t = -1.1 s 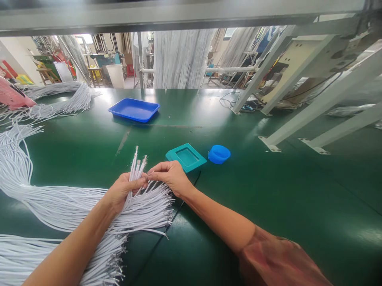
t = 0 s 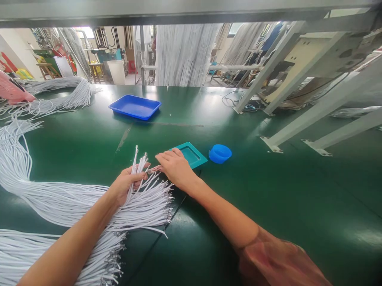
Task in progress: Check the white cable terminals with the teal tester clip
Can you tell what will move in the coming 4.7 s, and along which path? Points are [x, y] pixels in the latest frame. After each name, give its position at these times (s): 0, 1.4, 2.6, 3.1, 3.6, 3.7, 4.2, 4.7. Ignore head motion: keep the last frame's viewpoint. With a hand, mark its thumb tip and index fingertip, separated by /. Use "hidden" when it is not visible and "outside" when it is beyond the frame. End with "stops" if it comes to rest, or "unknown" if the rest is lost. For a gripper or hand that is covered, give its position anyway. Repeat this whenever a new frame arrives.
right hand: [157, 168]/[155, 164] [167, 155]/[166, 142] [147, 170]/[149, 170] unknown

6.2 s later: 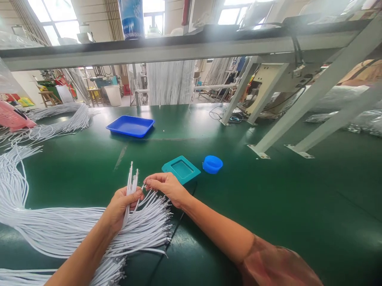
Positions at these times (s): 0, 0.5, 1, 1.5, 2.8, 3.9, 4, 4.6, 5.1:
left hand: [143, 192]/[142, 196] [141, 190]/[141, 194] [144, 191]/[143, 197] [142, 191]/[141, 193] [147, 193]/[145, 189] [143, 193]/[144, 186] [142, 193]/[144, 185] [146, 194]/[147, 196] [147, 192]/[144, 189]
right hand: [147, 181]/[144, 183] [149, 182]/[144, 186] [148, 182]/[147, 186] [149, 182]/[147, 187] [155, 185]/[156, 186] [163, 169]/[163, 157] [164, 169]/[163, 157] [152, 179]/[151, 182] [153, 177]/[150, 178]

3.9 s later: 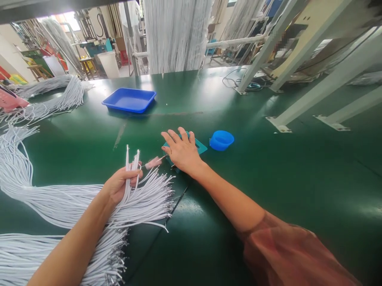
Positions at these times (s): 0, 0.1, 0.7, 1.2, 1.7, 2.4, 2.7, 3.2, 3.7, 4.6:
left hand: [142, 172]/[142, 165] [141, 172]/[143, 164] [145, 174]/[146, 175] [145, 171]/[143, 168] [148, 172]/[145, 167] [146, 173]/[145, 171] [145, 175]/[146, 174] [142, 172]/[142, 173] [140, 168]/[140, 172] [144, 171]/[144, 163]
right hand: [164, 146]/[164, 133] [164, 146]/[163, 134] [150, 158]/[150, 161] [151, 155]/[148, 157] [146, 166]/[149, 162] [148, 168]/[146, 167] [151, 158]/[146, 163] [143, 163]/[142, 168] [144, 166]/[142, 170] [152, 162]/[150, 157]

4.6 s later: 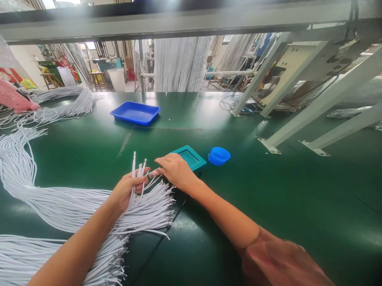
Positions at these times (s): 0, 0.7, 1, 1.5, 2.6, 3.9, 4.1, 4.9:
left hand: [148, 179]/[149, 171] [151, 181]/[149, 176] [151, 182]/[149, 176] [145, 180]/[146, 172] [151, 176]/[149, 174] [149, 179]/[148, 181] stops
right hand: [156, 171]/[155, 165] [157, 172]/[160, 174] [162, 164]/[159, 151] [168, 158]/[166, 146] [152, 169]/[154, 170] [150, 176]/[149, 176] [149, 176]/[150, 173] [152, 174]/[151, 176]

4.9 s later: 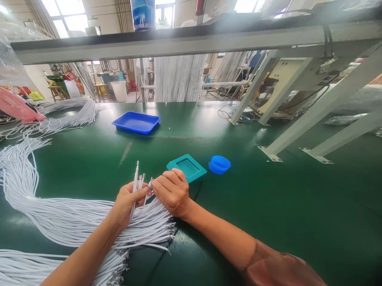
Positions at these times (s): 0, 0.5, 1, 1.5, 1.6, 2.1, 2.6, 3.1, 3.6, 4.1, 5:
left hand: [149, 188]/[149, 189] [149, 187]/[151, 178] [152, 190]/[148, 192] [153, 192]/[150, 192] [153, 191]/[151, 190] [147, 189]/[148, 181] [151, 190]/[154, 195] [151, 188]/[151, 185] [148, 187]/[148, 187] [149, 191]/[149, 191] [150, 189]/[150, 190]
right hand: [153, 184]/[152, 186] [154, 180]/[152, 179] [160, 181]/[160, 180] [162, 181]/[159, 178] [163, 175]/[161, 163] [168, 168]/[166, 159] [152, 180]/[153, 183] [152, 181]/[154, 182] [152, 187]/[149, 169] [151, 185]/[152, 183] [150, 185]/[151, 186]

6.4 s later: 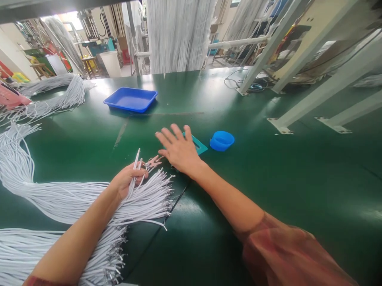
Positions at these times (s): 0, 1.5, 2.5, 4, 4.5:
left hand: [148, 172]/[145, 166] [141, 173]/[143, 171] [142, 171]/[140, 175] [145, 169]/[144, 160] [147, 172]/[145, 167]
right hand: [159, 152]/[155, 138] [146, 161]/[148, 158] [143, 176]/[137, 163] [159, 159]/[156, 162] [158, 160]/[159, 163]

